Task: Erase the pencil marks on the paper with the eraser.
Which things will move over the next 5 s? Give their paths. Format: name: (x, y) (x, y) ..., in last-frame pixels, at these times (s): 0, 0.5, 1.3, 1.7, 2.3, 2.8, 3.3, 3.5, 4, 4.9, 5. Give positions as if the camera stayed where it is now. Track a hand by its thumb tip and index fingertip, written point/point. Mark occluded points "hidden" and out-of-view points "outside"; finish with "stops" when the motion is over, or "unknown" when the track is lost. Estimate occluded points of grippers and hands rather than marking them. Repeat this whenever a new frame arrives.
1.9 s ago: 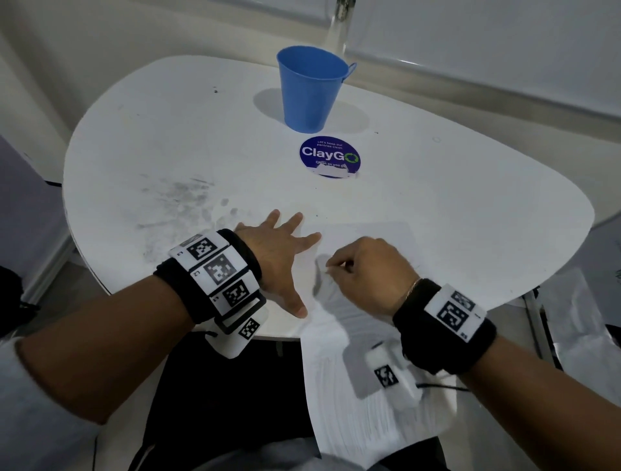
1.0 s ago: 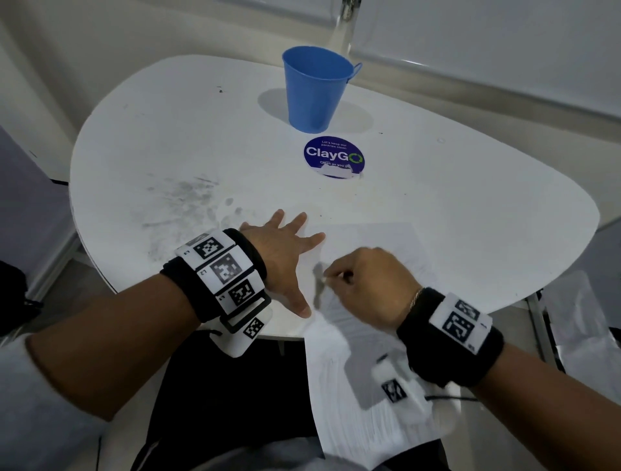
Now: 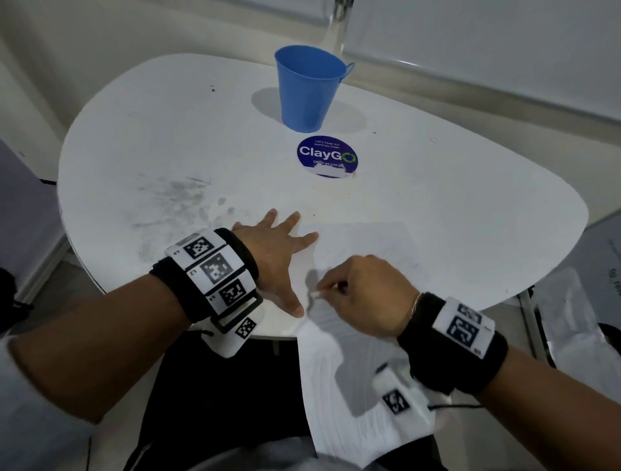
small white eraser: (315, 293) (329, 270) (347, 256) (339, 264) (350, 249) (358, 245) (341, 262) (366, 235) (351, 232) (346, 233) (346, 229)
right hand: (323, 287)/(315, 294) (335, 266)/(328, 273) (349, 252)/(344, 257) (346, 260)/(337, 266) (353, 246)/(347, 251) (360, 242)/(356, 247) (347, 258)/(342, 265) (367, 233)/(363, 240) (357, 229)/(353, 238) (352, 229)/(348, 233) (351, 228)/(347, 230)

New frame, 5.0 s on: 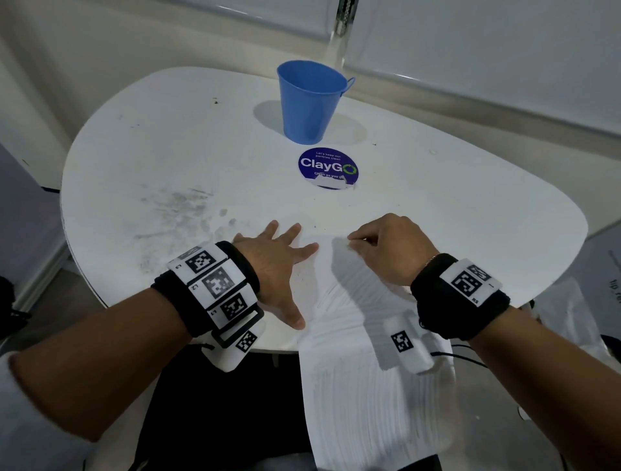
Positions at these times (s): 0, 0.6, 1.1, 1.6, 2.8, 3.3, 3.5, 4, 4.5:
small white eraser: (347, 241) (326, 261) (324, 268) (313, 286) (332, 289) (326, 293) (312, 308) (347, 277) (338, 291)
white paper with pencil marks: (371, 352) (360, 340) (358, 341) (367, 357) stops
left hand: (301, 326)/(316, 240) (300, 310)/(314, 236) (300, 309)/(313, 235) (302, 317)/(318, 241) (311, 329)/(331, 251) stops
right hand: (353, 240)/(348, 241) (332, 257)/(326, 260) (329, 263)/(322, 265) (318, 283)/(313, 289) (335, 288)/(324, 289) (331, 289)/(320, 288) (322, 303)/(311, 307) (352, 276)/(346, 284) (344, 286)/(335, 291)

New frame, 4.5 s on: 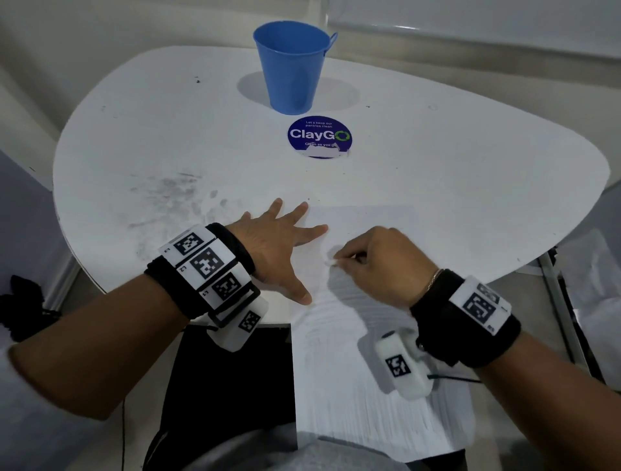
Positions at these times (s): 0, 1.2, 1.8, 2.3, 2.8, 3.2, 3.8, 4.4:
small white eraser: (334, 261) (326, 268) (323, 273) (347, 248) (355, 242) (365, 231) (374, 231) (368, 232)
left hand: (310, 301)/(325, 223) (312, 301)/(327, 222) (311, 302)/(325, 223) (310, 302)/(326, 223) (307, 302)/(326, 223) (308, 303)/(326, 224) (308, 302)/(327, 224) (331, 289)/(334, 222)
right hand: (340, 255)/(331, 261) (335, 260)/(321, 262) (332, 266)/(319, 271) (354, 245)/(346, 251) (363, 238)/(354, 241) (373, 228)/(364, 230) (380, 227)/(371, 229) (377, 229)/(369, 236)

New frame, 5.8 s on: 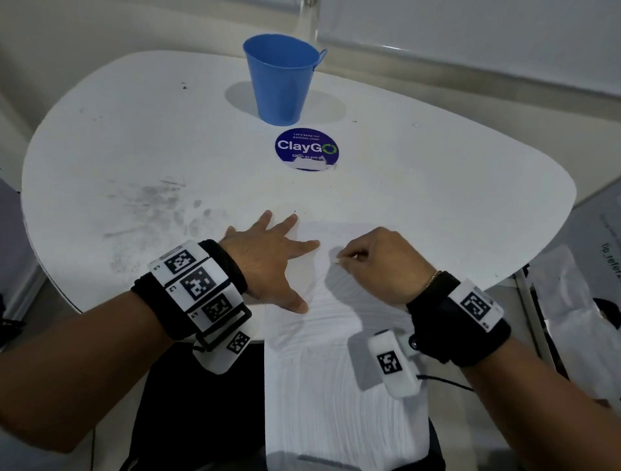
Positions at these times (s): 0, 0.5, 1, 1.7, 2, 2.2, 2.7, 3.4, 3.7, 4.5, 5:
small white eraser: (337, 260) (366, 234) (343, 246) (352, 240) (360, 245) (357, 250) (345, 261) (366, 248) (357, 251) (352, 254) (347, 256)
right hand: (347, 256)/(340, 265) (371, 231)/(365, 240) (349, 240)/(342, 247) (354, 238)/(349, 243) (364, 243)/(358, 246) (362, 247)/(355, 249) (356, 257)/(347, 265) (375, 245)/(368, 249) (364, 247)/(358, 254) (360, 254)/(355, 264) (349, 252)/(346, 264)

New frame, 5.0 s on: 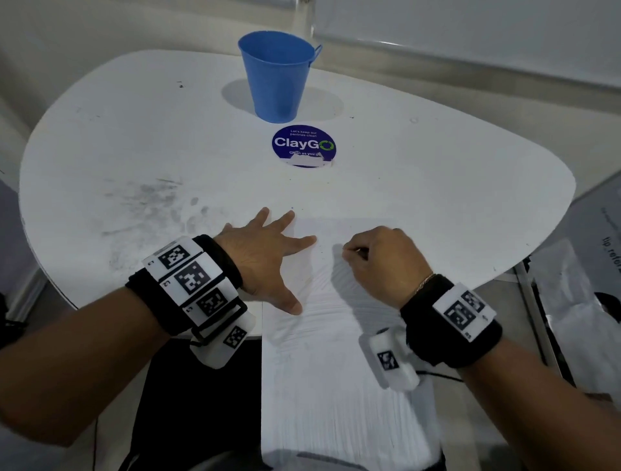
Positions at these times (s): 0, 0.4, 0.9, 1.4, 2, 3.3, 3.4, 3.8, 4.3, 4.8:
small white eraser: (343, 252) (313, 279) (333, 256) (316, 272) (307, 283) (354, 239) (365, 244) (347, 242) (318, 272) (329, 263)
right hand: (345, 248)/(342, 260) (318, 277)/(315, 288) (337, 253)/(331, 262) (323, 267)/(316, 275) (312, 276)/(305, 285) (356, 238)/(353, 244) (370, 243)/(365, 246) (351, 239)/(347, 247) (324, 266)/(318, 273) (332, 260)/(328, 269)

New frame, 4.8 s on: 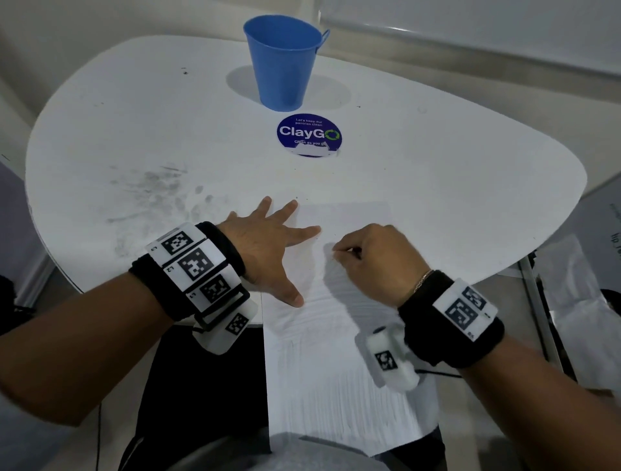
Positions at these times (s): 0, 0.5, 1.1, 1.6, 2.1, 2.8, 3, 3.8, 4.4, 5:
small white eraser: (334, 253) (321, 254) (323, 260) (308, 281) (328, 258) (343, 243) (327, 257) (333, 247) (311, 273) (338, 245)
white paper with pencil marks: (343, 321) (343, 321) (343, 321) (343, 321) (343, 321) (343, 321) (343, 321) (329, 321) stops
right hand: (337, 250)/(332, 259) (327, 250)/(321, 258) (328, 254)/(321, 262) (316, 277)/(310, 290) (334, 253)/(328, 261) (347, 241)/(341, 250) (333, 252)/(326, 260) (334, 245)/(329, 251) (314, 269)/(308, 278) (341, 244)/(337, 254)

